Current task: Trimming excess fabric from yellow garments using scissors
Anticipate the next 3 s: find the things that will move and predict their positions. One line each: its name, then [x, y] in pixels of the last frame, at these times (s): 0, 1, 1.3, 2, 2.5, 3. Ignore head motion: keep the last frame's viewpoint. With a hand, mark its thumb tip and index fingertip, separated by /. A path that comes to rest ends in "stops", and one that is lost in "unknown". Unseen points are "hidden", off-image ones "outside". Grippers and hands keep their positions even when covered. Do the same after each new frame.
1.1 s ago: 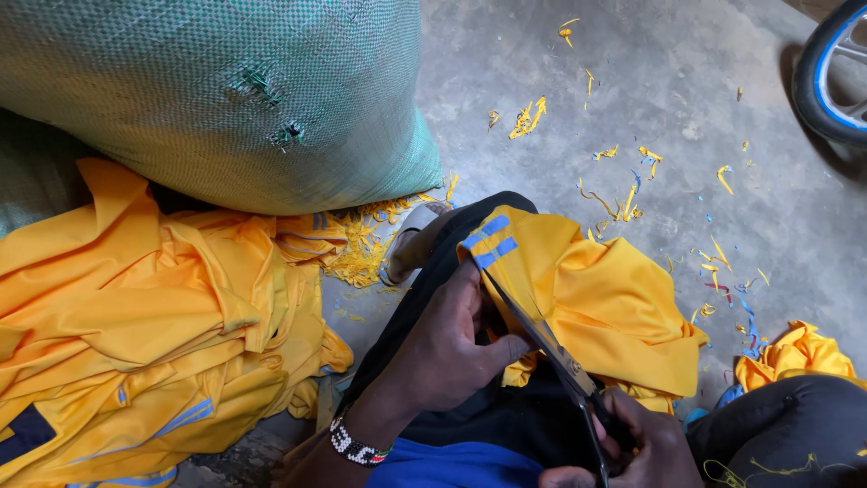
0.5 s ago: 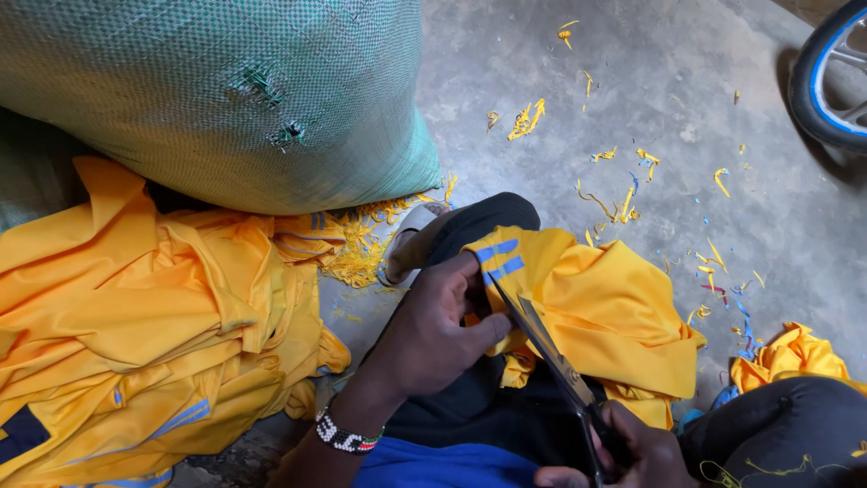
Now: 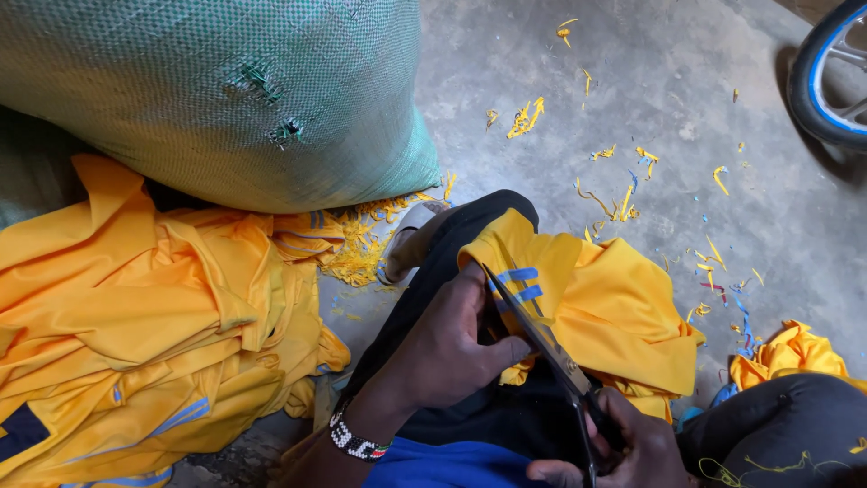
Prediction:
left hand: [528, 346]/[526, 283] [518, 347]/[529, 276] [519, 350]/[521, 288] [505, 314]/[522, 284] [513, 338]/[522, 292] [519, 342]/[516, 301]
right hand: [540, 479]/[597, 451] [551, 472]/[599, 459] [542, 479]/[581, 439] [557, 479]/[606, 468] [543, 479]/[601, 458] [544, 483]/[610, 462]

